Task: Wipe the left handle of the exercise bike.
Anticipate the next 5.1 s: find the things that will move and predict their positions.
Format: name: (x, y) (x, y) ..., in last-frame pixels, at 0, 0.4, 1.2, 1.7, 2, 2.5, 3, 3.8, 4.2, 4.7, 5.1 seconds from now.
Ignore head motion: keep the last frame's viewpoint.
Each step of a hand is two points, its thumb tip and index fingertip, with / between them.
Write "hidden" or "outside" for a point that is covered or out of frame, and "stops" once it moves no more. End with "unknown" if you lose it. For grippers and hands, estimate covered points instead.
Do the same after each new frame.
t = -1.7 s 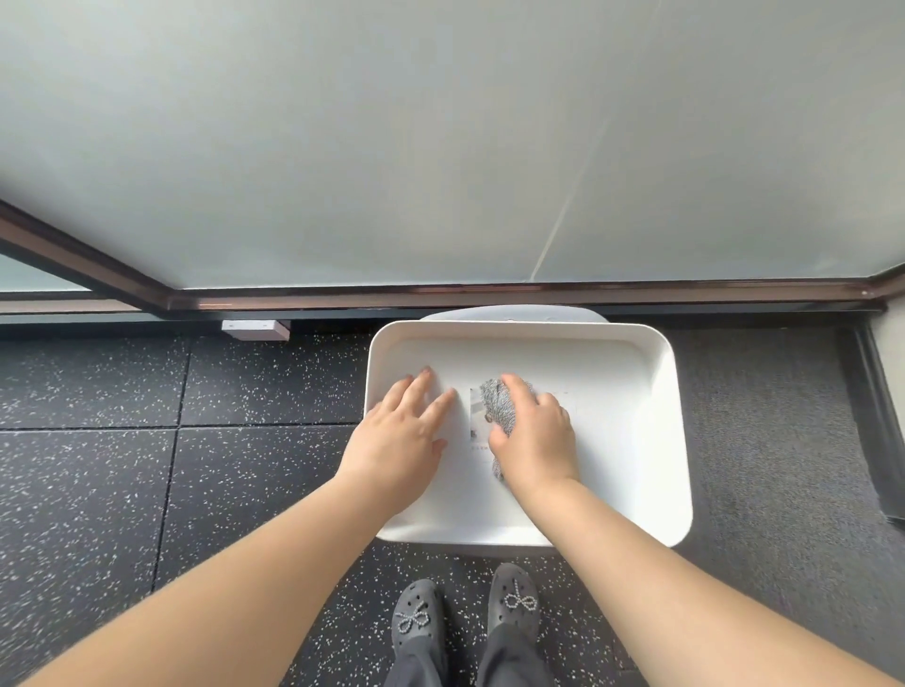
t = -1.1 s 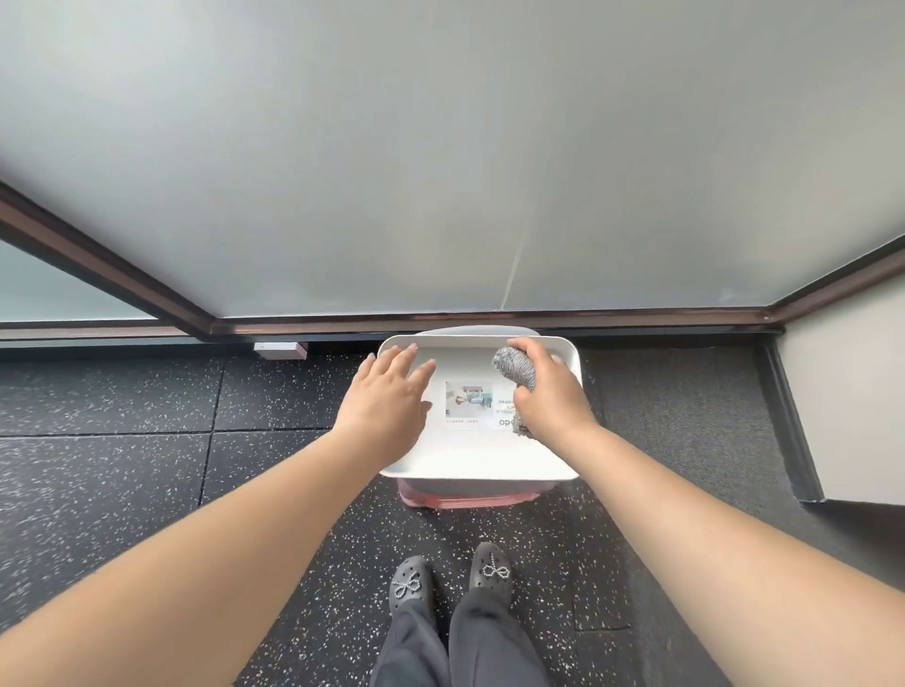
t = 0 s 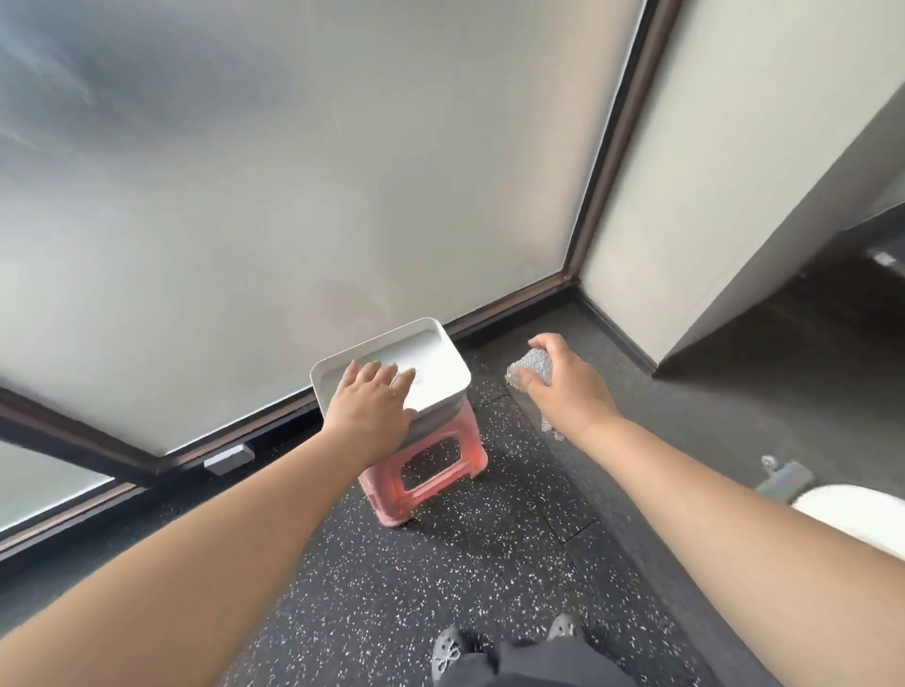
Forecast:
gray rag: (532, 371) (756, 441) outside outside outside outside outside outside outside outside outside
left hand: (417, 401)/(413, 358) (577, 428)/(575, 376) outside outside outside outside outside outside outside outside outside
right hand: (517, 365)/(533, 343) (722, 438)/(744, 407) outside outside outside outside outside outside outside outside outside

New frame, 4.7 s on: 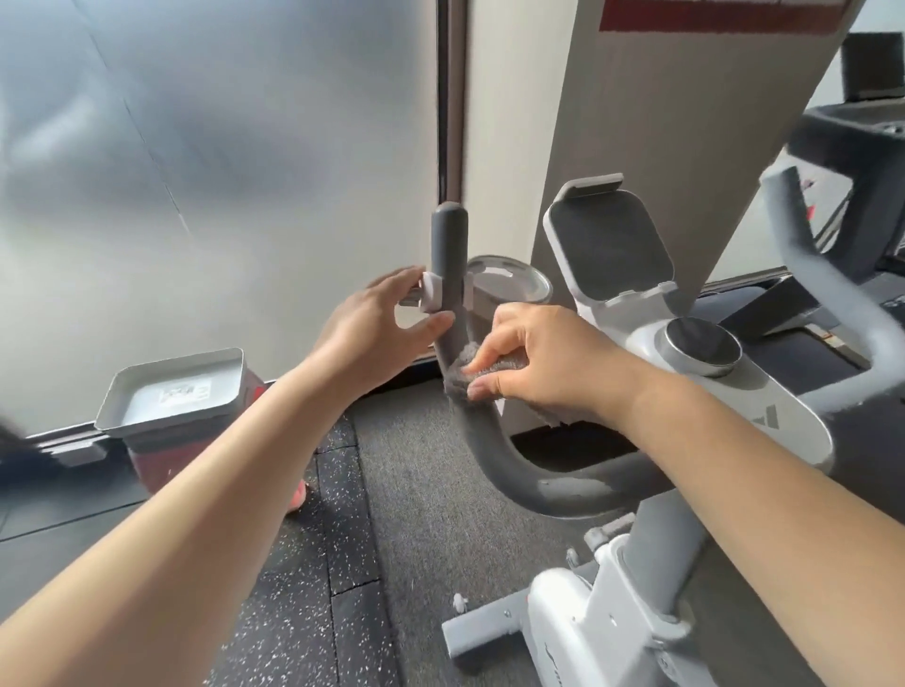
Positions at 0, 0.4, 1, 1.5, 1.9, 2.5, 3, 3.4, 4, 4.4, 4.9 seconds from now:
gray rag: (491, 373) (497, 384) (513, 428) (587, 483) (717, 450) (727, 452) (729, 450) (712, 444) (528, 263) (503, 279) (471, 199)
left hand: (449, 308)/(428, 262) (450, 351)/(425, 273) (442, 393)/(447, 327) (524, 453)/(487, 387) (562, 484)/(493, 396) (563, 485)/(495, 395) (559, 484)/(491, 398) (579, 489)/(495, 399) (495, 353)/(439, 254) (498, 352)/(445, 238) (496, 341)/(441, 230)
right hand: (458, 393)/(462, 374) (473, 403)/(472, 385) (493, 448)/(484, 425) (586, 515)/(574, 493) (718, 463)/(719, 456) (727, 482)/(732, 463) (724, 473)/(738, 460) (708, 497)/(685, 449) (505, 226)/(512, 221) (477, 257)/(486, 246) (448, 177)/(443, 170)

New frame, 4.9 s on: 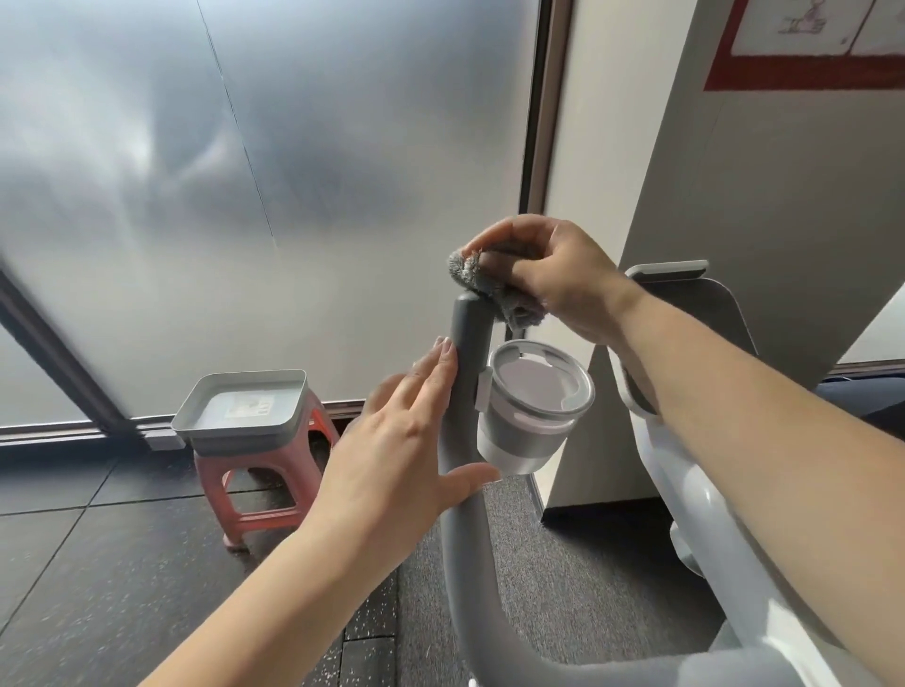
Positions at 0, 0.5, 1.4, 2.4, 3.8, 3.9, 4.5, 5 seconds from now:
gray rag: (498, 288) (503, 292) (509, 403) (525, 545) (659, 657) (708, 650) (659, 652) (584, 646)
left hand: (501, 463)/(452, 325) (500, 467)/(455, 329) (490, 535)/(447, 407) (488, 527)/(452, 422) outside/(497, 533) outside/(498, 538) outside/(499, 535) (512, 567)/(516, 523)
right hand: (476, 262)/(467, 255) (478, 277)/(466, 277) (489, 408)/(496, 394) (493, 500)/(505, 489) (591, 680)/(621, 644) (635, 674)/(665, 633) (579, 639)/(592, 610) (538, 629)/(546, 553)

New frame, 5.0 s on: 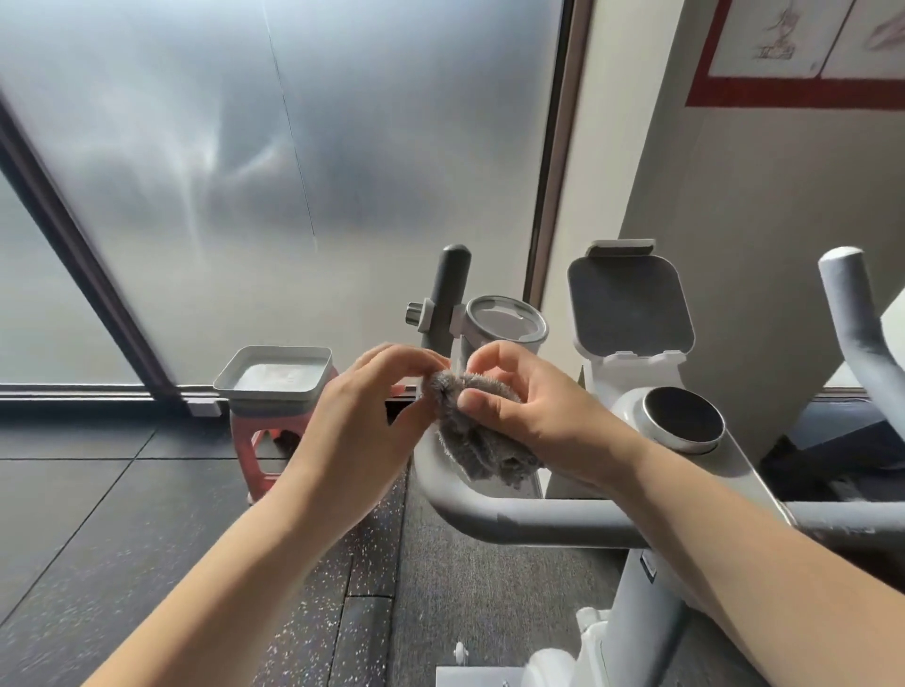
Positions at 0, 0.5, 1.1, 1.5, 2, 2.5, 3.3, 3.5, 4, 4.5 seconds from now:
gray rag: (478, 426) (391, 362) (367, 337) (369, 333) (385, 272) (404, 289) (429, 249) (413, 276) (406, 397) (414, 438)
left hand: (445, 395)/(450, 366) (392, 308)/(375, 303) (365, 311)/(349, 304) (352, 316)/(357, 301) (385, 267)/(380, 238) (392, 282)/(413, 262) (432, 240)/(461, 225) (395, 272)/(423, 246) (403, 390)/(409, 346) (410, 411)/(420, 391)
right hand: (448, 407)/(463, 378) (398, 350)/(392, 332) (369, 305)/(376, 317) (378, 310)/(381, 299) (442, 299)/(465, 248) (434, 305)/(461, 246) (439, 301)/(471, 248) (437, 305)/(471, 256) (435, 313)/(464, 242) (439, 310)/(464, 242)

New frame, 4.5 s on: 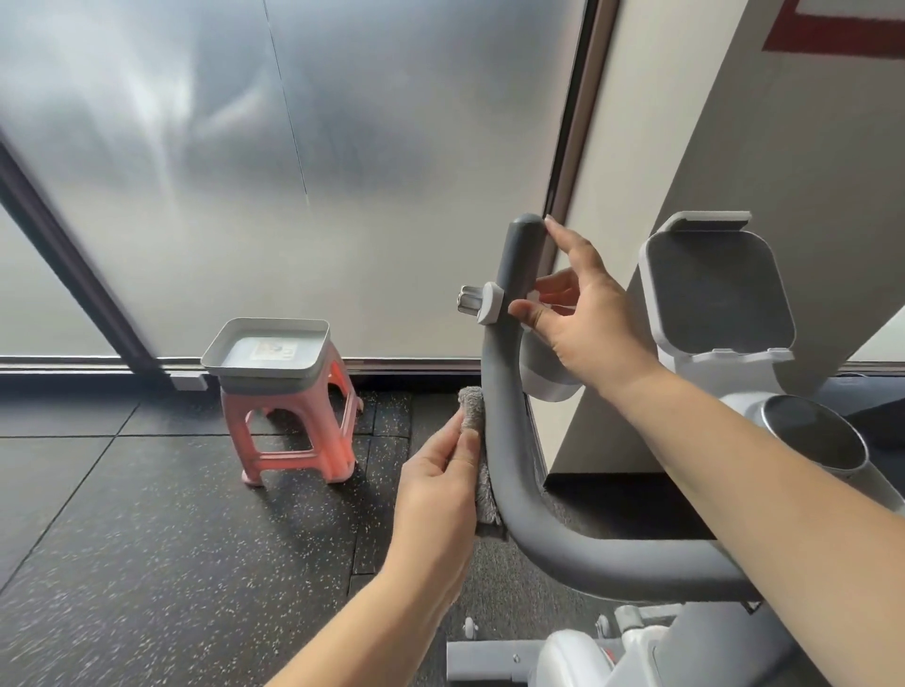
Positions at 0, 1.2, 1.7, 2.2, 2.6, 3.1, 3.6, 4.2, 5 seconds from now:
gray rag: (479, 456) (514, 542) (583, 611) (776, 665) (750, 676) (601, 629) (545, 469) (563, 484) (690, 513)
left hand: (479, 427)/(485, 399) (492, 505)/(476, 453) (608, 584)/(532, 515) (759, 605)/(735, 607) (729, 621)/(729, 580) (593, 587)/(599, 546) (515, 510)/(567, 451) (521, 484)/(584, 487) (691, 492)/(715, 450)
right hand: (508, 299)/(543, 214) (628, 464)/(594, 433) (756, 545)/(713, 531) (768, 553)/(724, 539) (770, 553)/(725, 541) (773, 551)/(726, 544) (776, 552)/(728, 545) (780, 549)/(725, 545) (785, 550)/(730, 543)

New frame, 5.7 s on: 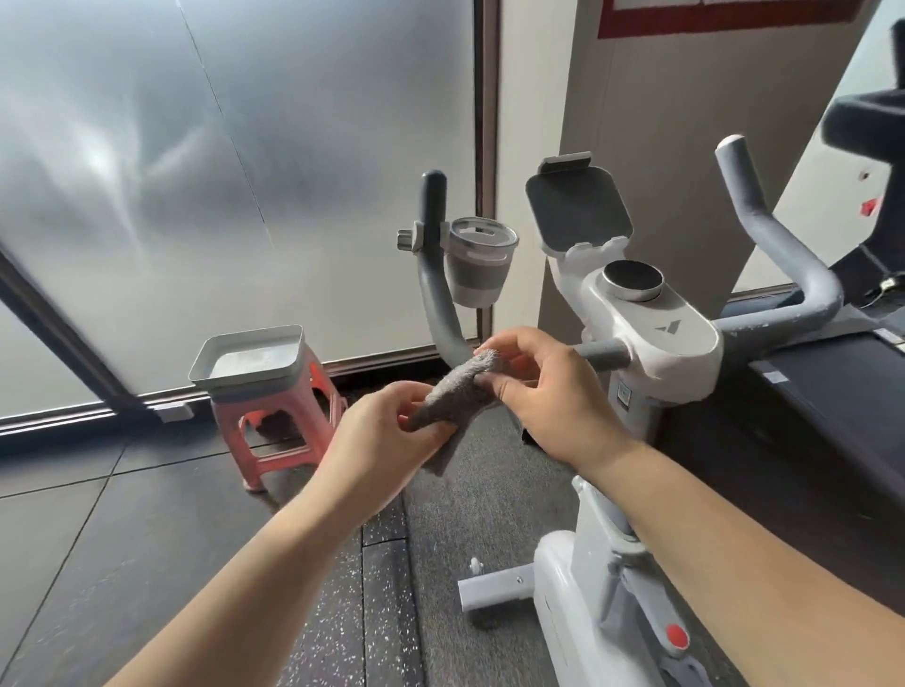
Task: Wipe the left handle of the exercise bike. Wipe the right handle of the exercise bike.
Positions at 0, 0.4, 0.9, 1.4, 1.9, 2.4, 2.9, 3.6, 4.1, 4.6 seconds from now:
gray rag: (455, 401) (290, 527) outside outside hidden hidden hidden hidden hidden hidden
left hand: (455, 426)/(452, 396) (287, 551)/(313, 524) outside outside unknown
right hand: (477, 377)/(476, 353) (314, 574)/(299, 507) outside outside unknown

